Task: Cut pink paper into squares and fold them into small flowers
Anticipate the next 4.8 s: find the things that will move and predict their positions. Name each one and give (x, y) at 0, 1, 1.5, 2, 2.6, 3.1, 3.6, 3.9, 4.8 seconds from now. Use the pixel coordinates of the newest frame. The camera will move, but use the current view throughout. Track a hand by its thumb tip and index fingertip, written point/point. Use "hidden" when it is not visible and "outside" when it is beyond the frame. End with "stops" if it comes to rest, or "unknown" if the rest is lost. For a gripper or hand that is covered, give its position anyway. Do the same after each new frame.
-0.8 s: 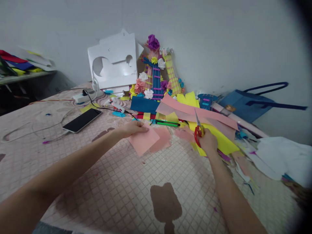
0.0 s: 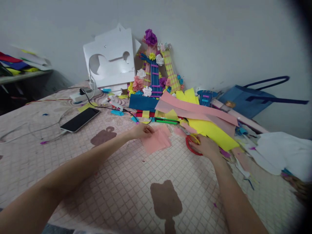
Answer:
pink paper square: (155, 140) (154, 141) (151, 147) (151, 149) (153, 145) (152, 152) (149, 156) stops
left hand: (151, 136)/(154, 133) (149, 137)/(150, 132) (147, 140)/(146, 138) (141, 153)/(143, 149) (143, 150)/(145, 144) (143, 160)/(144, 161) (141, 163)/(141, 166) (139, 161)/(140, 163) (143, 163)/(143, 166)
right hand: (191, 142)/(195, 138) (189, 141)/(191, 136) (149, 163)/(151, 157) (161, 152)/(158, 150) (159, 153)/(155, 150) (160, 162)/(157, 163) (158, 167)/(155, 169) (157, 166)/(156, 168) (153, 162)/(153, 165)

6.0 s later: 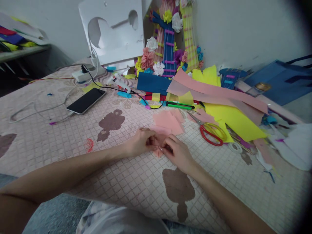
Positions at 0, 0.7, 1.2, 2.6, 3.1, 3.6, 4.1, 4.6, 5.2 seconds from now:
right hand: (163, 148)/(163, 149) (164, 147)/(165, 149) (164, 147)/(164, 149) (158, 154)/(162, 150) (158, 154)/(162, 150) (164, 149)/(162, 147) stops

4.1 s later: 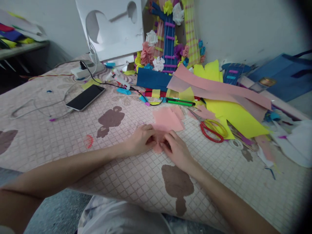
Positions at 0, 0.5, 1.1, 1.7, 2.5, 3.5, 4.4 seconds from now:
left hand: (154, 141)/(155, 143) (153, 141)/(153, 142) (154, 142)/(157, 141) (157, 156)/(157, 142) (149, 136)/(153, 135) (157, 147)/(159, 147) (148, 128)/(149, 126)
right hand: (164, 143)/(163, 145) (163, 143)/(164, 145) (163, 143)/(162, 145) (161, 151)/(162, 147) (156, 150)/(160, 145) (172, 141)/(169, 141) (173, 133)/(173, 131)

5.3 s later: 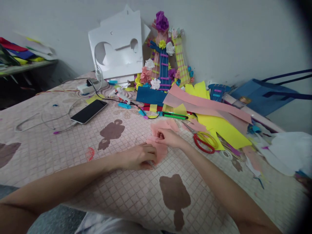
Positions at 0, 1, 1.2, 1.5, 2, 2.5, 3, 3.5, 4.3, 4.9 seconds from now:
pink paper square: (158, 150) (157, 151) (156, 152) (156, 147) (154, 147) (158, 150) (155, 151) (155, 150) (155, 153) (155, 156)
left hand: (154, 171)/(156, 169) (152, 146)/(150, 146) (152, 142)/(151, 139) (152, 139)/(154, 133) (151, 138)/(153, 132) (154, 170)/(158, 158) (147, 160)/(146, 161) (147, 161)/(148, 163) (148, 163)/(148, 164) (148, 165)/(148, 167)
right hand: (155, 140)/(159, 139) (169, 145)/(169, 134) (169, 152)/(167, 140) (172, 156)/(164, 152) (167, 157)/(161, 158) (166, 158)/(165, 159) (166, 160)/(164, 161) (164, 162)/(163, 164) (162, 161)/(161, 163) (163, 165)/(161, 167)

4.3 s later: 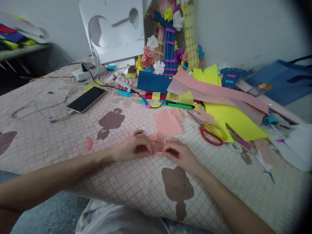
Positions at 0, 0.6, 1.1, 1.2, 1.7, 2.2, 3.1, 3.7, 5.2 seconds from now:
left hand: (150, 154)/(150, 155) (149, 156)/(149, 158) (152, 152)/(152, 152) (151, 153)/(152, 152) (152, 153)/(152, 153) (153, 152)/(152, 154) (152, 152)/(154, 149) (154, 152)/(153, 152) (150, 157)/(152, 160)
right hand: (165, 152)/(164, 154) (166, 156)/(164, 158) (161, 159)/(161, 159) (164, 160)/(163, 161) (164, 158)/(163, 159) (160, 154)/(162, 156) (162, 153)/(163, 155) (162, 154)/(162, 155) (163, 158)/(163, 160)

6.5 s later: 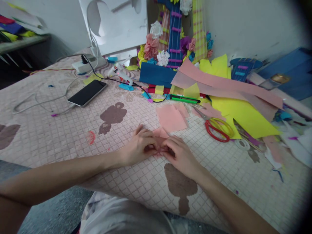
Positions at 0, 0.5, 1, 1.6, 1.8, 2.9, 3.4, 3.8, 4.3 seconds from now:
left hand: (160, 152)/(157, 152) (159, 167)/(158, 150) (154, 150)/(158, 149) (154, 151)/(157, 147) (155, 152)/(156, 150) (158, 157)/(163, 158) (157, 156)/(158, 159) (157, 158)/(162, 159) (156, 130)/(152, 129)
right hand: (163, 151)/(163, 151) (160, 158)/(160, 150) (163, 152)/(163, 149) (163, 150)/(162, 150) (164, 150)/(162, 150) (160, 156)/(161, 149) (171, 147)/(172, 145) (174, 142)/(166, 137) (179, 135)/(172, 133)

